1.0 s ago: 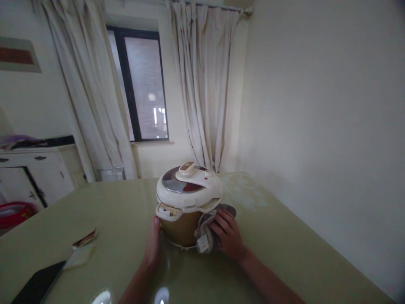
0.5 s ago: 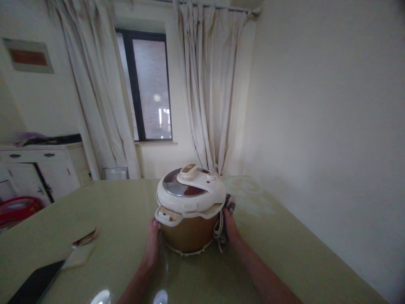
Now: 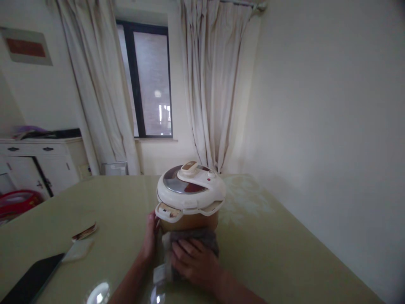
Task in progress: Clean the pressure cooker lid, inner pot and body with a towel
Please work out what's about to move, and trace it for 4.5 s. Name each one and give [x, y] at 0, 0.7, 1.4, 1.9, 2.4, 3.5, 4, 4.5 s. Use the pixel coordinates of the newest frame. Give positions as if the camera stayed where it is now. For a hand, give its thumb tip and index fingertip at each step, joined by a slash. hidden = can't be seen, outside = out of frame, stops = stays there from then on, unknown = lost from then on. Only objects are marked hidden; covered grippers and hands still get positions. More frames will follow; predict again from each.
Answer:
gray towel: [189, 247] [202, 218] [165, 177] [169, 181] [164, 233] [163, 234] [170, 201] [177, 173]
left hand: [153, 213]/[164, 208] [149, 211]/[160, 204] [131, 205]/[138, 192] [184, 172]/[180, 160] [162, 224]/[157, 212] [159, 230]/[156, 220] unknown
right hand: [177, 263]/[170, 256] [207, 219]/[201, 201] [156, 175]/[159, 165] [175, 159]/[175, 163] [175, 166]/[174, 166] [177, 168]/[178, 169] [177, 167]/[179, 169] [185, 157]/[181, 160]

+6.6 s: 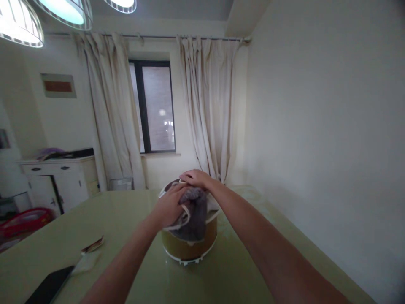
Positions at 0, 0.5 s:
gray towel: [192, 215] [181, 234]
left hand: [188, 201]/[193, 189] [175, 237]/[171, 218]
right hand: [179, 177]/[180, 181] [197, 198]/[196, 187]

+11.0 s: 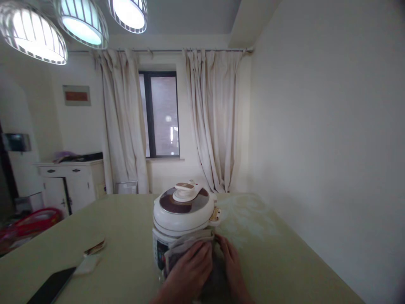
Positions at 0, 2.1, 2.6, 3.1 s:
gray towel: [196, 260] hidden hidden [145, 239]
right hand: [221, 240]/[216, 235] [174, 187]/[181, 183] stops

